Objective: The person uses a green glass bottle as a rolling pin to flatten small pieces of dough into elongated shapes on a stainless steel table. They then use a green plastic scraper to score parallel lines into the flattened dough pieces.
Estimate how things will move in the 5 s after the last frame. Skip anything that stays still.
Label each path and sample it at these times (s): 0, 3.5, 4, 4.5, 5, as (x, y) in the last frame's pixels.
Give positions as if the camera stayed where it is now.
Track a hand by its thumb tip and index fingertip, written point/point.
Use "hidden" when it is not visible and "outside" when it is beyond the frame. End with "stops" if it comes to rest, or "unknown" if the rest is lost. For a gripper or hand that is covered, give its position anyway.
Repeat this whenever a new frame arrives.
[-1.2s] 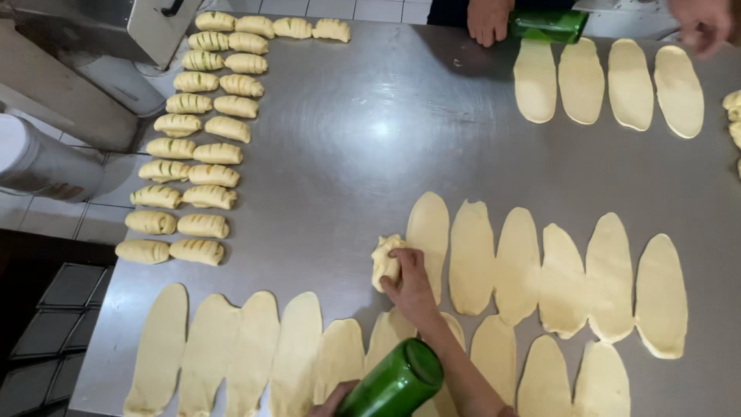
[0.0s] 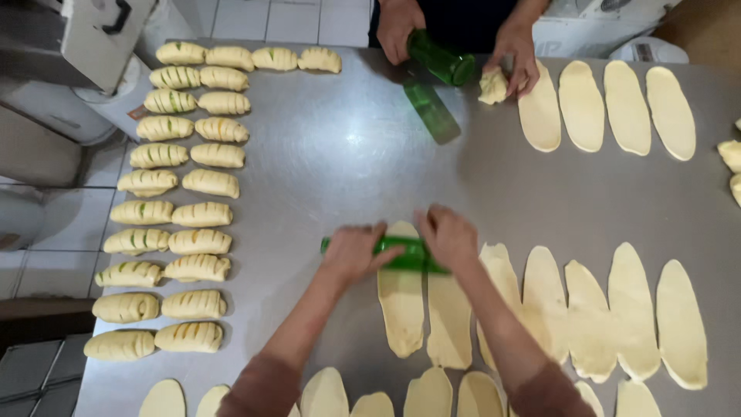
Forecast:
green glass bottle: (399, 254) hidden hidden outside outside
pale dough piece: hidden outside (723, 201) (580, 254) (369, 334)
right hand: (414, 236)/(429, 246) outside (716, 213)/(713, 198) unknown

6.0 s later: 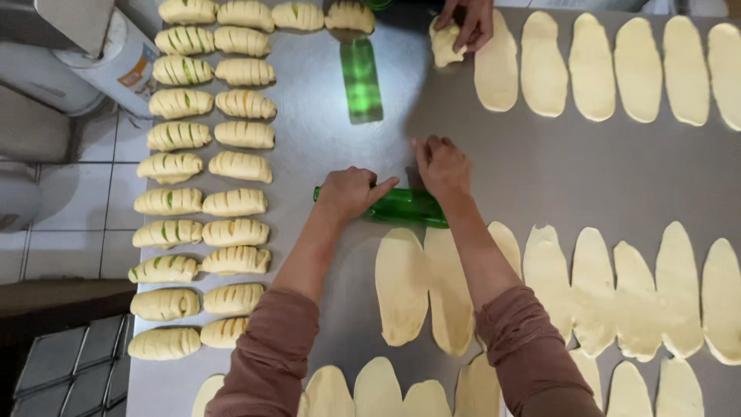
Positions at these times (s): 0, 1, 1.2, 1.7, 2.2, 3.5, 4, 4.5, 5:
green glass bottle: (399, 206) outside outside (296, 371) (343, 295) hidden outside outside outside
pale dough piece: (401, 285) (399, 303) stops
pale dough piece: hidden outside (593, 352) (351, 347) (353, 327) (343, 299) stops
left hand: (400, 201)/(372, 208) outside outside outside/(272, 374) (355, 311)/(343, 270) unknown
right hand: (419, 159)/(430, 175) (724, 413)/(736, 397) (597, 403)/(622, 344) (366, 354)/(368, 333) (352, 283)/(367, 268) outside outside outside outside

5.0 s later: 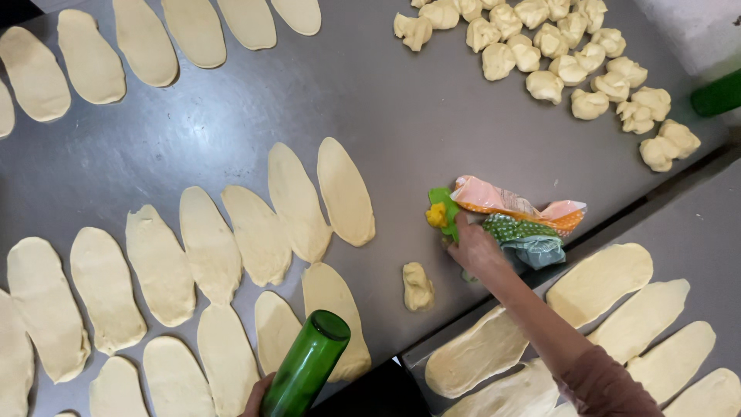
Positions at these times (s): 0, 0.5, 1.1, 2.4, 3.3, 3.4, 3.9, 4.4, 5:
green glass bottle: (306, 366) (316, 357) (333, 342) (399, 206) (427, 318) (413, 282) (398, 143) (396, 133) (396, 133)
green plastic scraper: (447, 220) (455, 154) (464, 160) (464, 160) (464, 160) (464, 160) (464, 160) (468, 147) (497, 161)
pale dough piece: (417, 286) (417, 286) (422, 286) (414, 268) (414, 265) (417, 277) stops
small yellow lump: (437, 214) (434, 189) stops
right hand: (457, 252)/(463, 230) (469, 190)/(463, 176) (419, 310)/(413, 276) (400, 163)/(416, 174) (426, 339)/(413, 299) (416, 294)/(404, 258) (399, 177)/(407, 125) (486, 183)/(491, 177) (494, 198)/(496, 198)

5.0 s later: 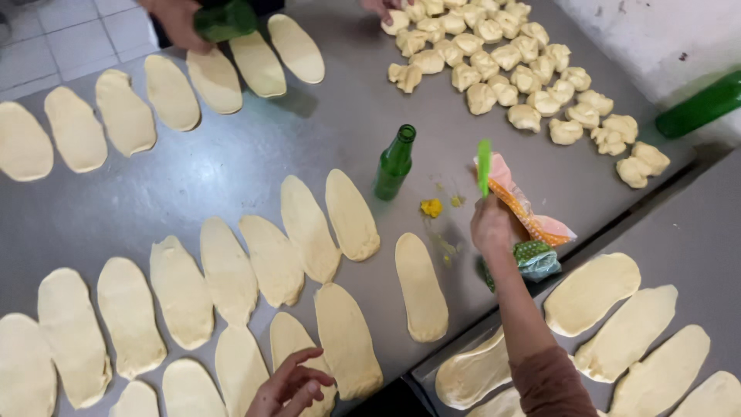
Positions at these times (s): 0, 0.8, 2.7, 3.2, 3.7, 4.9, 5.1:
green plastic scraper: (484, 176) (360, 299) (350, 200) (334, 201) (308, 206) (284, 234) (271, 229)
left hand: (318, 384)/(324, 356) (403, 356)/(397, 376) unknown
right hand: (484, 210)/(486, 210) (366, 278)/(382, 292) (341, 182)/(359, 197) (319, 186)/(341, 200) (298, 188)/(323, 202) (266, 216)/(295, 232) (258, 216)/(288, 231)

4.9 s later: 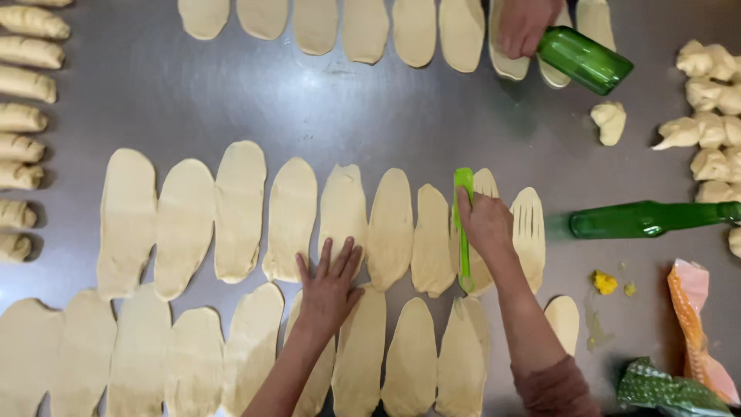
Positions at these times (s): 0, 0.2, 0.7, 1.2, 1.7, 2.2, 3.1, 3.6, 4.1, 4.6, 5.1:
green plastic scraper: (464, 222) (455, 211) (435, 221) (432, 225) (411, 215) (394, 210) (364, 210) (350, 210) (320, 203) (310, 204) (337, 207)
left hand: (362, 292)/(361, 249) (362, 292)/(361, 249) (362, 292)/(362, 249) (357, 297)/(359, 256) (295, 349)/(278, 302) (277, 349)/(261, 305) (285, 293)/(276, 252) (285, 293)/(273, 252) (286, 293)/(274, 252) (286, 294)/(276, 253) (258, 295)/(258, 254)
right hand: (457, 195)/(466, 223) (450, 190)/(460, 217) (433, 197)/(442, 226) (431, 195)/(436, 228) (407, 183)/(420, 209) (393, 188)/(405, 215) (362, 183)/(378, 208) (340, 186)/(357, 214) (312, 171)/(332, 203) (299, 174)/(319, 202) (329, 180)/(335, 193)

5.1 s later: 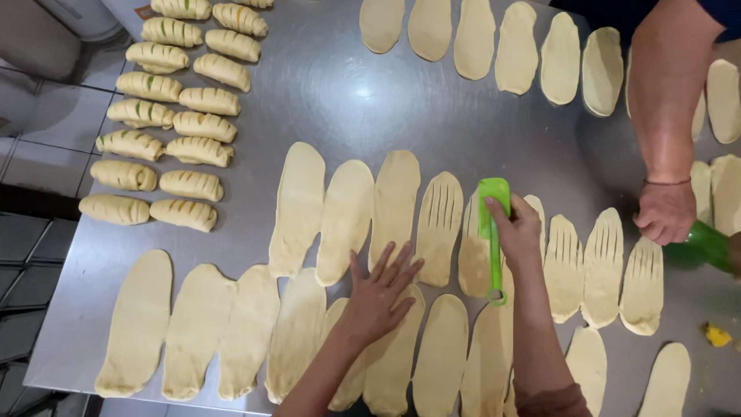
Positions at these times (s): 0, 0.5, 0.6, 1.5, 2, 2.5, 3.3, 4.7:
green plastic scraper: (494, 232) (442, 210) (430, 212) (416, 207) (399, 204) (381, 208) (365, 209) (334, 191)
left hand: (413, 301)/(421, 264) (357, 229)/(364, 198) (357, 225)/(361, 195) (357, 227)/(360, 194) (356, 226)/(359, 195) (339, 223)/(349, 188) (301, 214)/(303, 176) (301, 214)/(306, 176)
right hand: (491, 206)/(493, 219) (447, 180)/(444, 207) (430, 182)/(431, 205) (416, 171)/(418, 199) (390, 175)/(400, 196) (378, 180)/(387, 204) (360, 174)/(367, 202) (329, 164)/(343, 190)

